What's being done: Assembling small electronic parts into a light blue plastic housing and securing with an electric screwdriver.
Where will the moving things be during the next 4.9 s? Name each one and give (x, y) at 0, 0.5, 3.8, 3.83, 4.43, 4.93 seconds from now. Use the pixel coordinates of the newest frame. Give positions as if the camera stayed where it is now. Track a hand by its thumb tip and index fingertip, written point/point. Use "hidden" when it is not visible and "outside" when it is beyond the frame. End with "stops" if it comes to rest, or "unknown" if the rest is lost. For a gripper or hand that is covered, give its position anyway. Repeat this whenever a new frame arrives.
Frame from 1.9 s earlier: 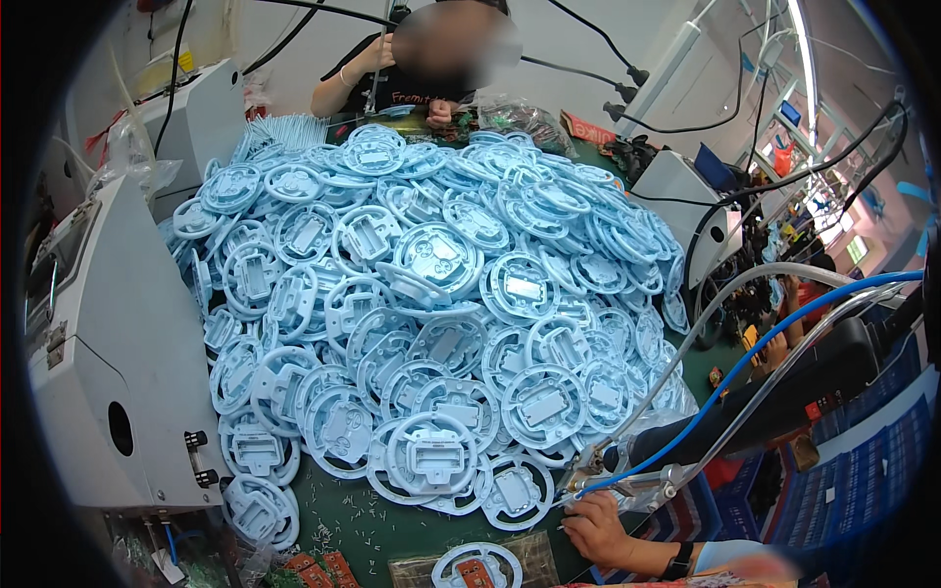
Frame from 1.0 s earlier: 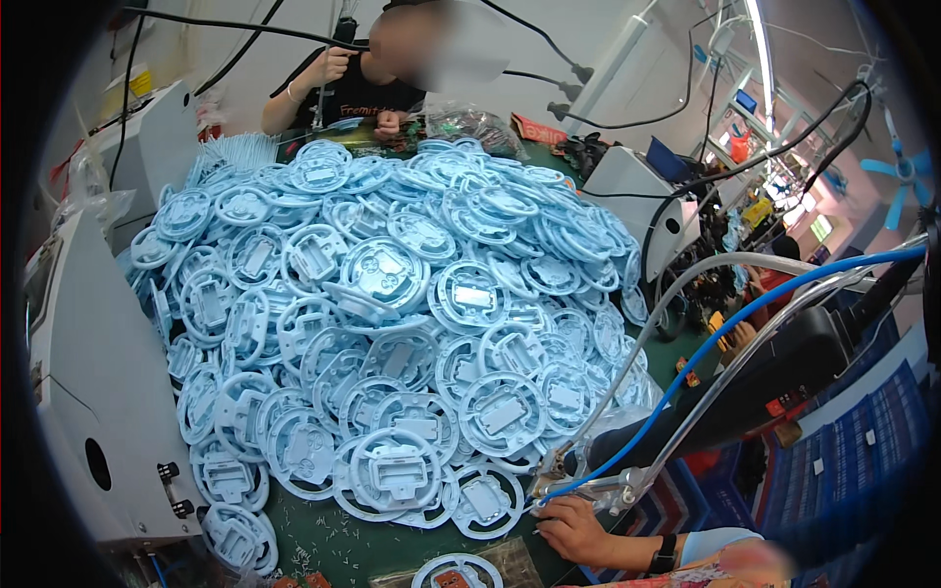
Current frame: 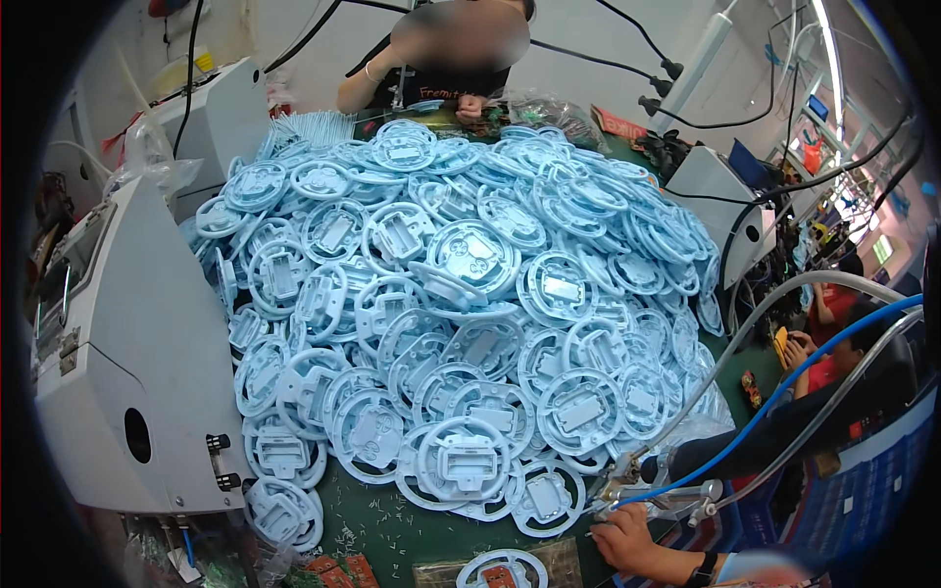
right hand: (593, 540)/(591, 532) (597, 541)/(594, 534) outside/(712, 579) outside/(687, 573) (592, 509)/(585, 498) (582, 506)/(576, 496)

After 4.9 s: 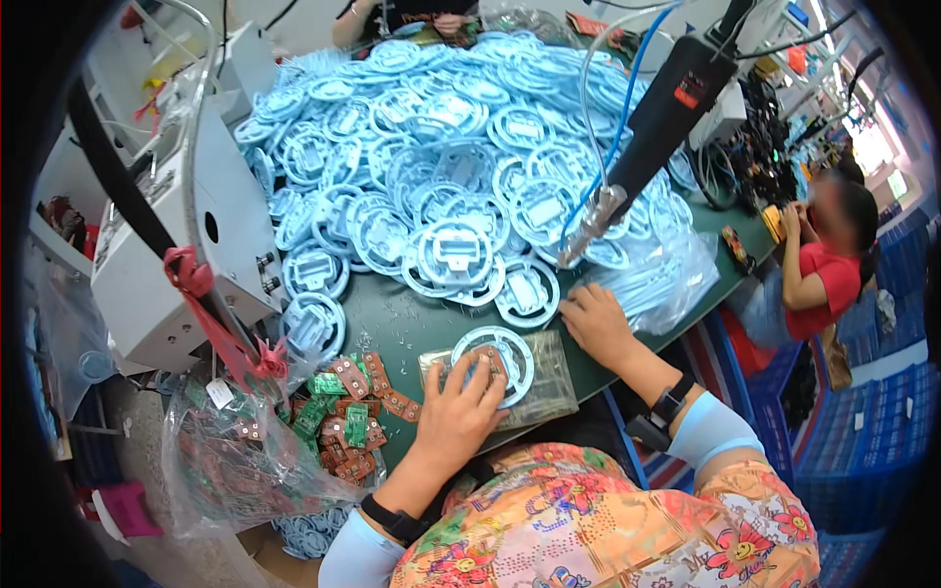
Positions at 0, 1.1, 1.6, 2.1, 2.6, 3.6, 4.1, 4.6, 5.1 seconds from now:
thin light blue plastic rod: hidden (564, 318) (569, 326) (548, 336) (546, 338) (537, 338) (560, 333) (555, 320) (556, 321)
left hand: (497, 413)/(504, 379) (487, 418)/(489, 390) (501, 413)/(492, 384) (498, 410)/(489, 385) (492, 416)/(484, 393) (484, 417)/(474, 394) (500, 417)/(493, 385) stops
right hand: (570, 318)/(562, 306) (574, 331)/(565, 318) (578, 330)/(572, 324) (560, 340)/(556, 328) (556, 340)/(554, 327) (549, 347)/(541, 334) (572, 336)/(565, 327) (569, 325)/(558, 317) (563, 331)/(552, 322)

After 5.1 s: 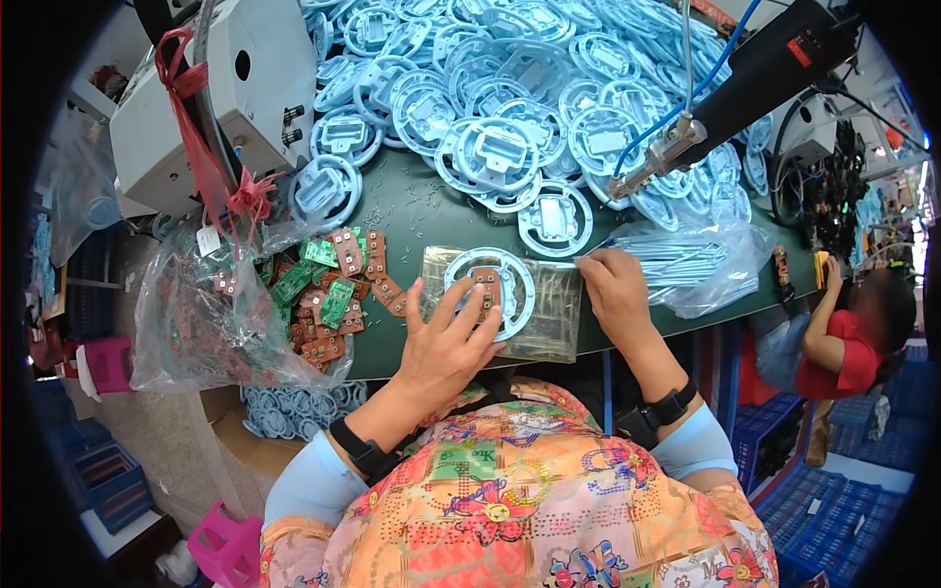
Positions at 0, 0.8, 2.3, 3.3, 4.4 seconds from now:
black electric screwdriver: (753, 85) (753, 85) (753, 85) (764, 92) (729, 134)
thin light blue plastic rod: (582, 265) (564, 293) (551, 294) (569, 291) (569, 291)
right hand: (586, 277)/(578, 263) (551, 298)/(552, 290) (536, 299)/(543, 292) (724, 96)/(722, 77) (671, 131)/(654, 51)

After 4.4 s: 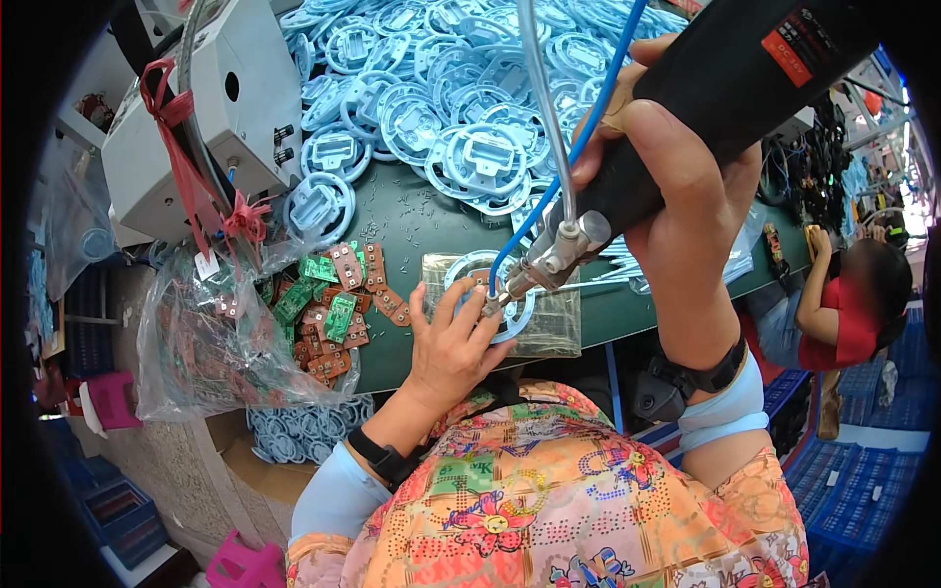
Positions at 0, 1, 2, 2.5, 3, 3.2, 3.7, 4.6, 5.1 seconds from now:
black electric screwdriver: (706, 110) (659, 96) (743, 113) (807, 162) (766, 87) (782, 85) (814, 165) (698, 172) (694, 175)
left hand: (503, 344)/(499, 310) (481, 351)/(485, 316) (495, 349)/(497, 317) (494, 350)/(492, 317) (490, 355)/(487, 324) (496, 362)/(495, 332) (494, 353)/(494, 320) (488, 333)/(489, 293) (487, 332)/(485, 295)
right hand: (652, 111)/(629, 41) (617, 37)/(631, 2) (660, 107)/(686, 48) (797, 134)/(807, 99) (767, 111)/(743, 56) (783, 139)/(768, 61) (800, 159)/(776, 113) (687, 94)/(683, 39) (704, 109)/(689, 46)

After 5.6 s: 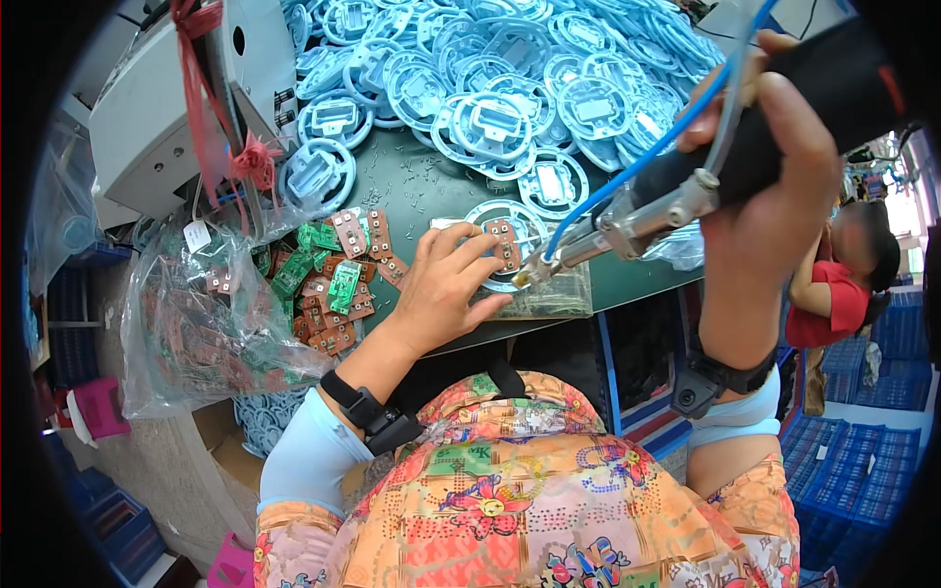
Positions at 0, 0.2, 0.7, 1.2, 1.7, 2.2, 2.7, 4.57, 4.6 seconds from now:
black electric screwdriver: (757, 144) (729, 138) (701, 140) (778, 87) (741, 51) stops
light blue round housing cover: hidden hidden hidden hidden hidden (443, 79) (490, 131) (572, 251) (572, 252)
left hand: (500, 302)/(493, 266) (500, 301)/(496, 262) (501, 300)/(496, 264) (505, 295)/(503, 256) (501, 305)/(491, 251) (503, 313)/(491, 258) (495, 311)/(492, 268) (493, 238)/(464, 228) (494, 237)/(462, 228)
right hand: (780, 92)/(743, 41) (744, 98)/(701, 38) (709, 91)/(708, 34) (737, 60)/(739, 35) (721, 143)/(771, 104) (433, 108)/(450, 90) (529, 115)/(525, 114) (568, 305)/(566, 196) (567, 306)/(563, 198)

